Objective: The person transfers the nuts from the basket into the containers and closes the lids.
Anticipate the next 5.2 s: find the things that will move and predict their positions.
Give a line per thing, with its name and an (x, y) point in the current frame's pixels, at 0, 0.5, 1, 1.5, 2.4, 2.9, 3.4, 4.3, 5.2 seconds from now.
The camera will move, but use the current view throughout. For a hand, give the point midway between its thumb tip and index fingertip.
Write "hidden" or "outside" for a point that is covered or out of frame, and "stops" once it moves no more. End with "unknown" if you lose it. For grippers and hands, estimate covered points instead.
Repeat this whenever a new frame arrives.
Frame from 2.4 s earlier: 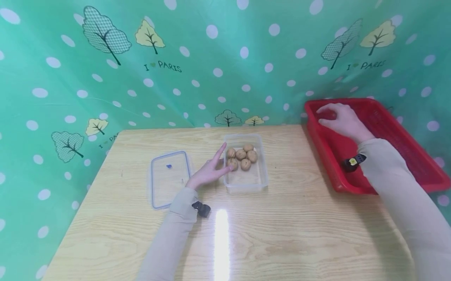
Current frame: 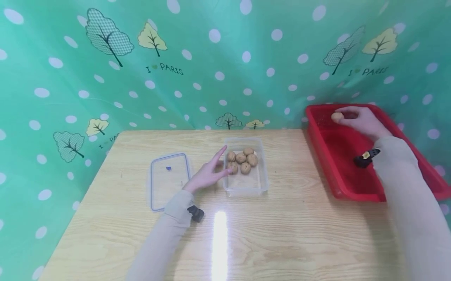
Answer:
brown walnut: (337, 117) (304, 122) (270, 148) (256, 161) (249, 176) (249, 176) (249, 176) (249, 176) hidden
clear lid with blue rim: (170, 181) (170, 181) (170, 181) (170, 181) (171, 183) (171, 182) (174, 179) (167, 167) (205, 162)
left hand: (226, 158) (225, 161) (225, 161) (225, 161) (173, 155) (159, 162) (153, 161) (141, 154) (178, 140)
right hand: (336, 115) (301, 121) (266, 148) (253, 162) (249, 163) (231, 165) (215, 170) (200, 164) (222, 148)

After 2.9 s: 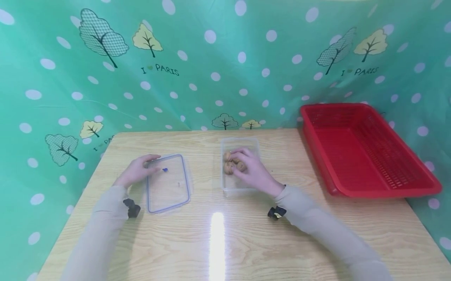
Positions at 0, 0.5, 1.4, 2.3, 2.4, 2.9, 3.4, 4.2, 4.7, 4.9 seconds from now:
clear lid with blue rim: (168, 183) (171, 180) (163, 168) (202, 163) (208, 158) (234, 158) (243, 161) stops
left hand: (155, 163) (150, 162) (136, 155) (175, 140) (178, 141) (207, 147) (219, 151) stops
right hand: (228, 165) (212, 170) (197, 164) (219, 148) (225, 145) (252, 150) (261, 156) (260, 158) (259, 155) (259, 155)

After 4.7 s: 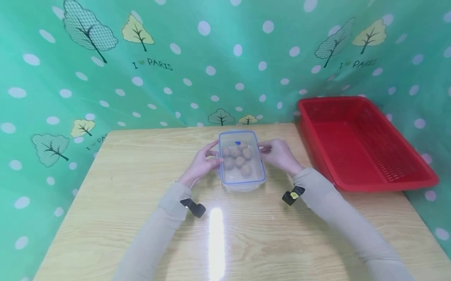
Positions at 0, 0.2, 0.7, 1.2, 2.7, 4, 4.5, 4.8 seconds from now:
clear lid with blue rim: (241, 158) (241, 157) (241, 158) (241, 157) (240, 157) (230, 158) (234, 153) (235, 153)
clear plastic container: (241, 164) (241, 164) (241, 164) (241, 164) (240, 163) (231, 163) (234, 158) (235, 158)
left hand: (217, 151) (217, 151) (215, 155) (218, 159) (221, 160) (206, 151) (215, 160) (223, 158)
right hand: (256, 152) (257, 151) (257, 151) (257, 151) (246, 167) (249, 163) (237, 162) (236, 160)

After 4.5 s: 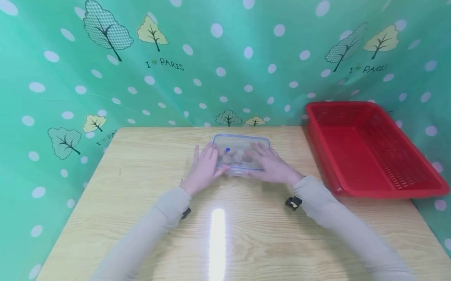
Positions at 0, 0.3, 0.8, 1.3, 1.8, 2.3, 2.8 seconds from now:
left hand: (222, 159) (230, 158) (232, 157) (232, 158) (216, 160) (228, 167) (231, 163)
right hand: (244, 162) (243, 161) (242, 162) (243, 162) (250, 161) (250, 149) (241, 163)

